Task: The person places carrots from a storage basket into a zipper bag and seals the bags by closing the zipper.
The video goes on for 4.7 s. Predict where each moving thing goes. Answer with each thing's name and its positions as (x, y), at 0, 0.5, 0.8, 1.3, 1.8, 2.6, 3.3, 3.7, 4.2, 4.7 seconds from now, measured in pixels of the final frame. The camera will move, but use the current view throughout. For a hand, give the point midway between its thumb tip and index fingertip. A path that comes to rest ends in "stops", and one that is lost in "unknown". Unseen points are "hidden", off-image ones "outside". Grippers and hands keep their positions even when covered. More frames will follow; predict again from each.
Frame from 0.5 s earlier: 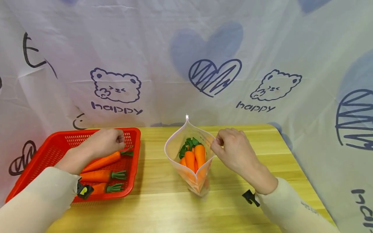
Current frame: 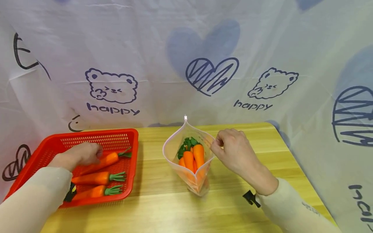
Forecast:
carrot with broad green leaves: (104, 161) (107, 160) (109, 159) (109, 153) (106, 146) (108, 146) (118, 146) (153, 154) (168, 160) (183, 168)
right hand: (217, 144) (214, 145) (213, 145) (212, 146) (213, 146) (212, 146) (210, 146) (207, 146) (204, 146) (203, 147)

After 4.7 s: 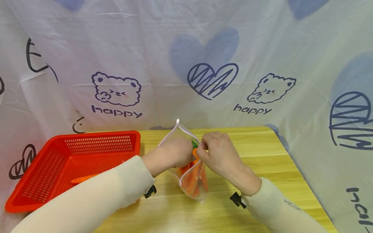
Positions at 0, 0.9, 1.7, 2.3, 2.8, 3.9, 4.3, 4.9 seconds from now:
clear zipper bag: (189, 168) (190, 161) (183, 167) (183, 165) stops
carrot with broad green leaves: (184, 168) (188, 161) (180, 162) stops
carrot with thin green stems: (83, 179) (83, 179) (83, 179) (83, 179) (83, 179) (110, 157) (109, 156) (107, 153)
left hand: (187, 158) (160, 152) (149, 156) (150, 153) (109, 162) (109, 165) unknown
right hand: (203, 148) (211, 143) (206, 146) (203, 147) (201, 146) stops

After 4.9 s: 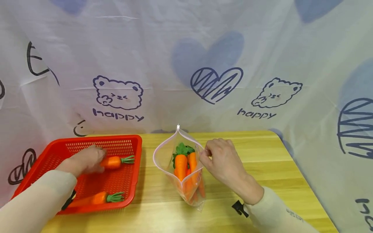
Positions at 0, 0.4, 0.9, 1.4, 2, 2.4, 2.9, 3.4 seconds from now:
carrot with thin green stems: (107, 163) (103, 152) (103, 150) (110, 155) (122, 154) (147, 160) (173, 162) (183, 170)
left hand: (107, 160) (103, 153) (102, 152) (110, 156) (118, 154) (141, 160) (173, 161) (180, 159)

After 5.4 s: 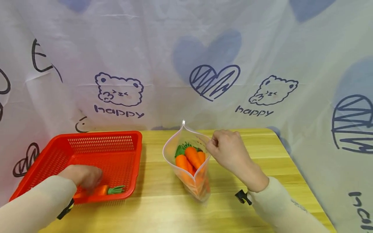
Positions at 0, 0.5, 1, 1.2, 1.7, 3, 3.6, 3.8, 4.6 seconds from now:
carrot with thin green stems: (94, 191) (106, 167) (105, 169) (107, 169) (103, 156) (115, 146) (151, 153) (162, 154) (185, 161)
left hand: (97, 185) (108, 168) (105, 168) (107, 167) (103, 156) (112, 149) (145, 156) (160, 156) (181, 152)

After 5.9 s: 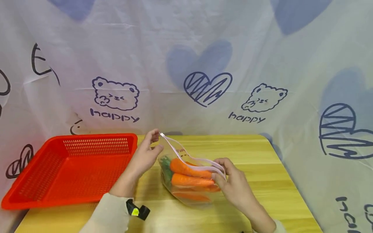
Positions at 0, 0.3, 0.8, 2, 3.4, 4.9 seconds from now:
left hand: (164, 140) (164, 152) (154, 162) (149, 155) stops
right hand: (210, 166) (220, 152) (215, 153) (198, 150) (169, 156) (177, 158)

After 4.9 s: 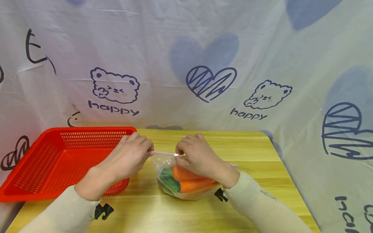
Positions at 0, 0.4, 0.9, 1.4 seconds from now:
right hand: (178, 154) (184, 155) (195, 152) unknown

